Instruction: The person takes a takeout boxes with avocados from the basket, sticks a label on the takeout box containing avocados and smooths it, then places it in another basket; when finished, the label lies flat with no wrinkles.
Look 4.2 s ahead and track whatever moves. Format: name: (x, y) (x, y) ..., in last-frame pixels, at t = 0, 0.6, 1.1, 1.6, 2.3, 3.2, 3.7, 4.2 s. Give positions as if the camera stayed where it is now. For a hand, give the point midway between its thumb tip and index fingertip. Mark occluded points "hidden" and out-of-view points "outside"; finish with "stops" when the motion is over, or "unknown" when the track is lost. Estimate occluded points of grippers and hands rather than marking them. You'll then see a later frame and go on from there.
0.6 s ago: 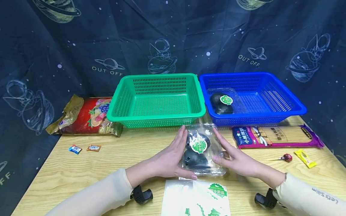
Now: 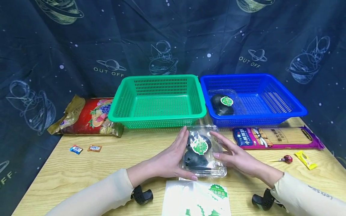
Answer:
clear takeout box of avocados with green label: (204, 151) (208, 153) (212, 154) (263, 119) (264, 97) (262, 103) (260, 103) hidden
left hand: (187, 152) (194, 142) (206, 108) stops
right hand: (207, 142) (212, 143) (218, 143) (270, 106) (261, 85) (265, 98) (260, 102) unknown

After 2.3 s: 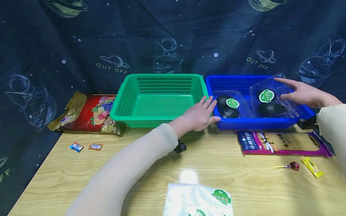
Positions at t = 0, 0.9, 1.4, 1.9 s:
clear takeout box of avocados with green label: (272, 100) (270, 106) (268, 106) hidden
right hand: (271, 87) (273, 101) (268, 105) unknown

